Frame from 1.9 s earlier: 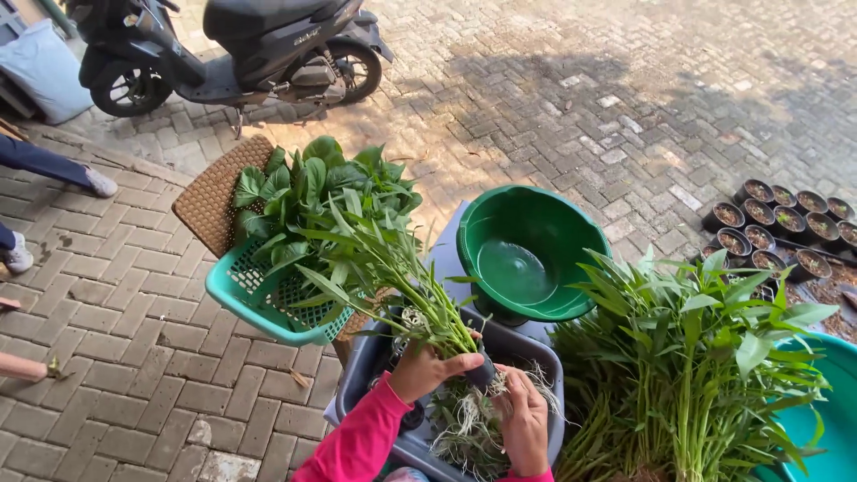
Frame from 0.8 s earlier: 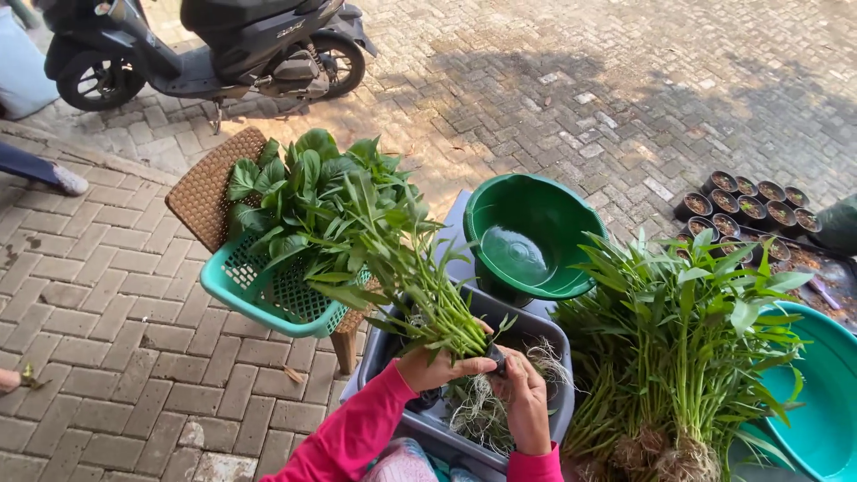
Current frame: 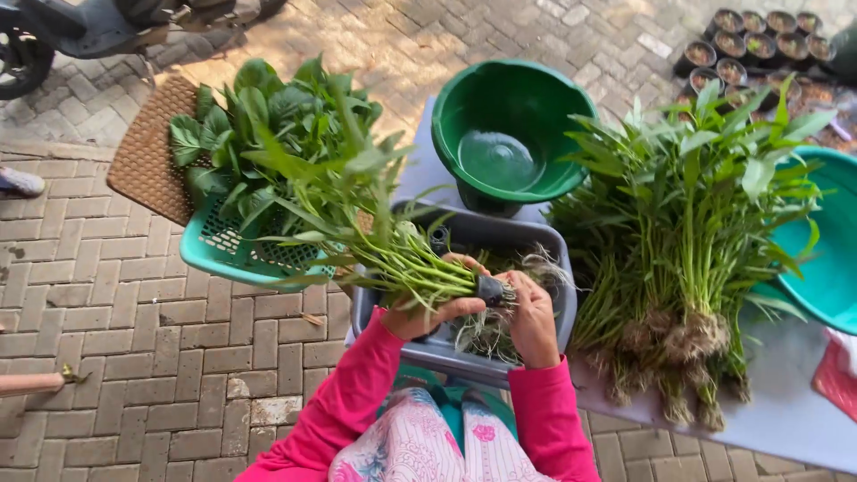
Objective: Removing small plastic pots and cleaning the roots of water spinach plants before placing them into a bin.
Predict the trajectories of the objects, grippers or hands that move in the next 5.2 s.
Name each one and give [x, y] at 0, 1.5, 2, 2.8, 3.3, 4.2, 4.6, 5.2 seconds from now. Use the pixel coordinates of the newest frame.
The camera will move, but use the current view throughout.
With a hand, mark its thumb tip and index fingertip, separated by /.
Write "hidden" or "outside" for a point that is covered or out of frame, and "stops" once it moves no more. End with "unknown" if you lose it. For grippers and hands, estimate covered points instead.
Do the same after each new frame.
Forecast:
water spinach bunch: [362, 234] [354, 235] [344, 218] [319, 199] [339, 189] [306, 171] [320, 180] [369, 182]
small black net pot: [491, 289] [482, 264] [475, 257] [438, 242] [433, 254] [465, 291] [439, 306] [439, 303]
left hand: [480, 306]/[479, 270] [478, 286]/[472, 253] [478, 278]/[469, 243] [444, 258]/[440, 229] [440, 241]/[450, 231] [395, 197]/[404, 190] [404, 213]/[410, 207] [458, 237]/[463, 212]
right hand: [515, 279]/[498, 285] [506, 278]/[500, 298] [516, 271]/[510, 294] [513, 287]/[533, 276] [477, 279]/[476, 254] [474, 310]/[480, 284] [438, 322]/[457, 309] [504, 257]/[500, 249]

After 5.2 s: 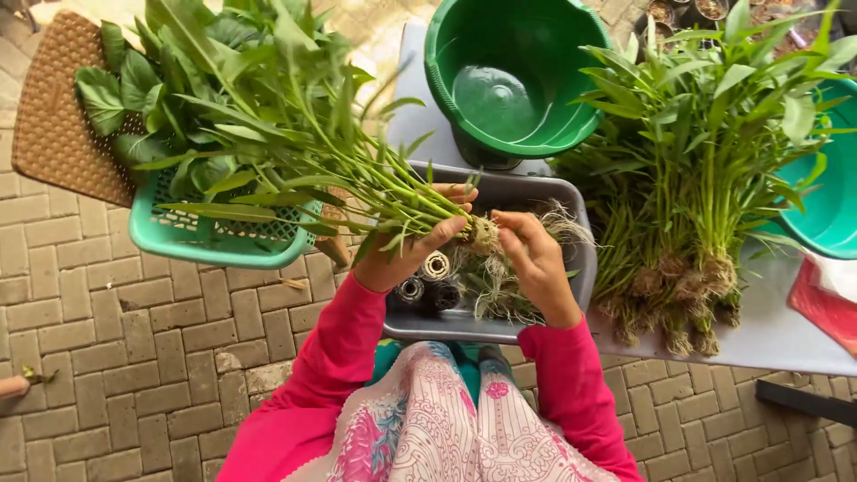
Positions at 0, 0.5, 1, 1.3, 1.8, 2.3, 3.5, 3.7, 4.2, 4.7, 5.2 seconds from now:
water spinach bunch: [335, 154] [388, 156] [398, 156] [387, 163] [381, 148] [381, 170] [460, 127] [453, 132] [457, 130] [485, 120] [480, 119]
left hand: [457, 220]/[460, 187] [491, 229]/[496, 199] [480, 228]/[490, 199] [460, 229]/[489, 201] [466, 227]/[477, 198] [488, 218]/[490, 204] [498, 206]/[496, 190] [491, 202]/[484, 196] [477, 200]/[482, 176] [483, 207]/[482, 198] [486, 202]/[489, 195]
right hand: [504, 230]/[496, 219] [515, 244]/[524, 226] [556, 234]/[544, 233] [536, 241]/[530, 219] [526, 237]/[520, 230] [510, 240]/[517, 232] [509, 247]/[518, 237] [511, 246]/[515, 243] [534, 235]/[526, 242] [506, 241]/[513, 235] [521, 250]/[518, 230]

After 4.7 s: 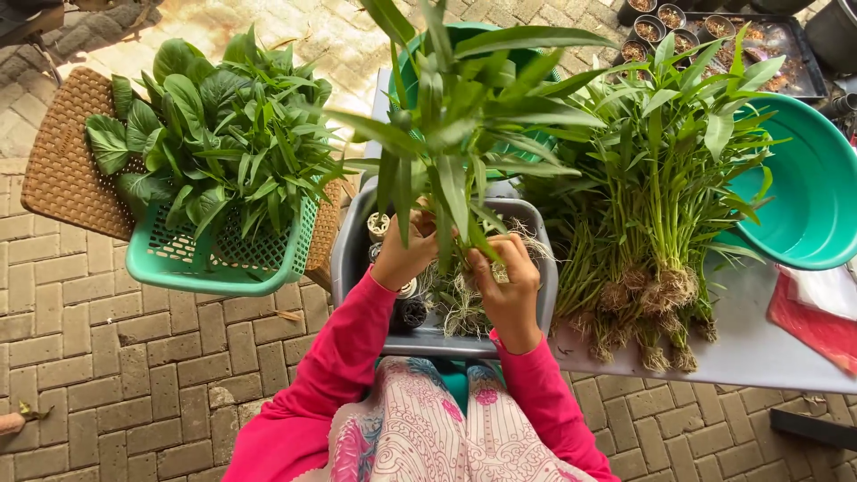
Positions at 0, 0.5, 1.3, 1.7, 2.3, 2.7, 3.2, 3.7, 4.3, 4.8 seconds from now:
water spinach bunch: [449, 147] [445, 147] [484, 146] [485, 161] [505, 163] [503, 173] [485, 159] [490, 155] [500, 154] [476, 169]
left hand: [453, 225]/[454, 217] [455, 220]/[459, 214] [466, 231]/[468, 203] [477, 237]/[486, 229] [485, 252]/[485, 240] [490, 256]/[490, 239] [489, 257]/[483, 224] [492, 262]/[480, 227] [489, 261]/[478, 226] [485, 255]/[475, 223]
right hand: [474, 255]/[480, 249] [490, 263]/[488, 246] [509, 266]/[495, 246] [522, 236]/[522, 223] [497, 212]/[500, 203] [520, 210]/[522, 210] [541, 251]/[542, 250] [496, 223]/[499, 226] [494, 227]/[496, 224] [543, 229]/[532, 228]

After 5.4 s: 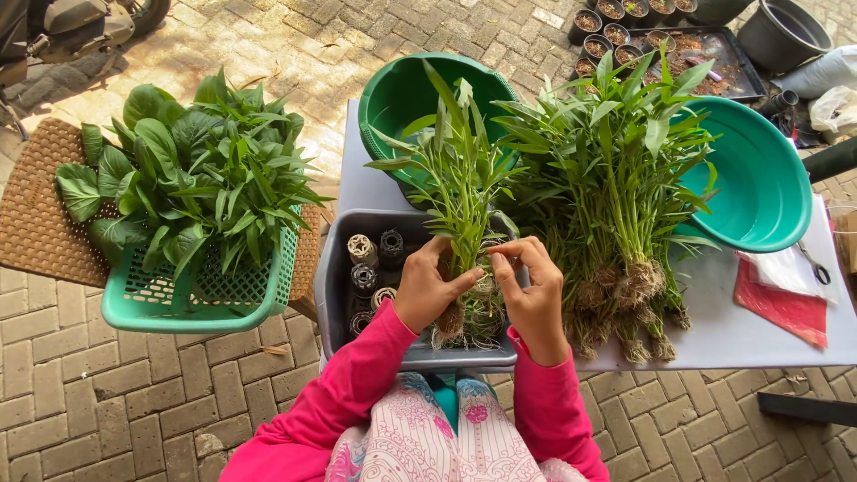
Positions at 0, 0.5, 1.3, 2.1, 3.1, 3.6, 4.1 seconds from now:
water spinach bunch: [462, 187] [475, 166] [511, 166] [513, 185] [716, 158] [667, 213] [679, 181]
left hand: [482, 273]/[467, 243] [478, 268]/[465, 242] [487, 266]/[474, 246] [477, 276]/[461, 260] [462, 296]/[452, 268] [401, 276]/[400, 262] [284, 276]/[284, 269]
right hand: [497, 257]/[494, 251] [488, 244]/[491, 253] [497, 255]/[507, 250] [517, 290]/[522, 285] [650, 241]/[685, 215] [694, 288]/[712, 271] [695, 252]/[714, 242]

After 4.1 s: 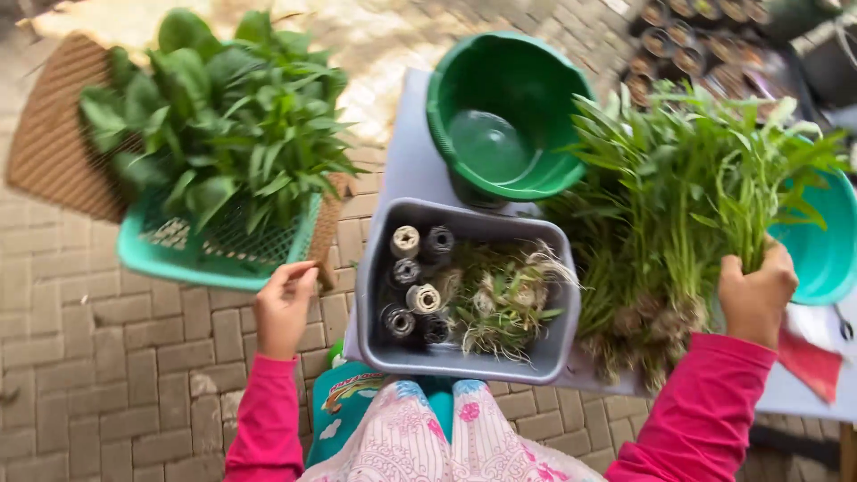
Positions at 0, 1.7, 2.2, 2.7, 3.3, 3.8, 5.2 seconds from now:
water spinach bunch: [747, 194] hidden hidden hidden [709, 208] stops
water spinach bunch: hidden [203, 197] [183, 245] [34, 198] [529, 167] [441, 187] [377, 267]
left hand: [312, 273]/[310, 265] [206, 226]/[190, 221] [168, 245]/[137, 241] [76, 224]/[40, 213] [416, 181]/[439, 134] [391, 155]/[395, 146] [496, 301]/[502, 277]

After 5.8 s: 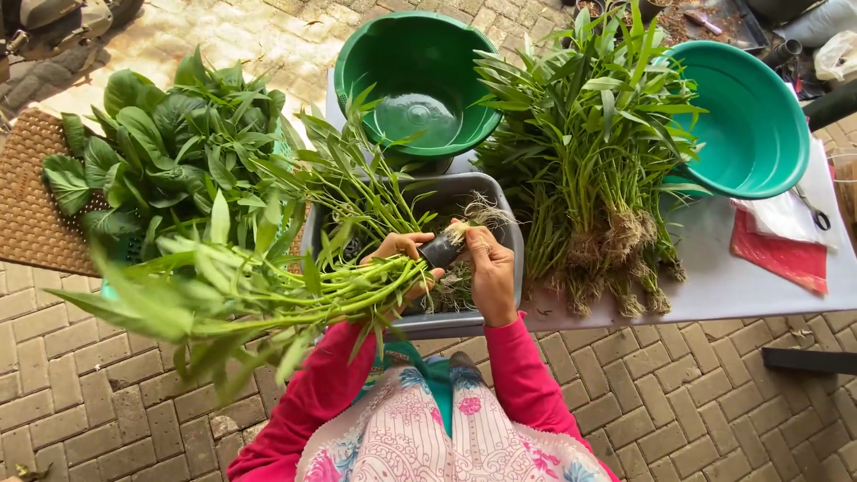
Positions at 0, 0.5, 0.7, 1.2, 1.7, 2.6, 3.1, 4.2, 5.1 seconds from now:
water spinach bunch: [274, 288] [281, 268] [300, 261] [294, 266] [305, 271] [280, 310] [265, 330] [287, 288] [242, 296]
small black net pot: [439, 250] [433, 260] [437, 269] [434, 267] [428, 255] [426, 243] [403, 240] [436, 272] [395, 259]
left hand: [438, 275]/[419, 255] [425, 279]/[414, 239] [428, 287]/[427, 253] [427, 285]/[424, 254] [417, 272]/[414, 243] [421, 266]/[410, 238] [404, 257]/[390, 234] [429, 290]/[423, 262] [387, 277]/[379, 249]
right hand: [470, 232]/[451, 230] [466, 241]/[450, 238] [471, 240]/[459, 244] [470, 242]/[453, 246] [466, 248]/[448, 238] [466, 236]/[457, 249] [463, 245]/[459, 248] [453, 243]/[460, 248] [407, 278]/[411, 230]

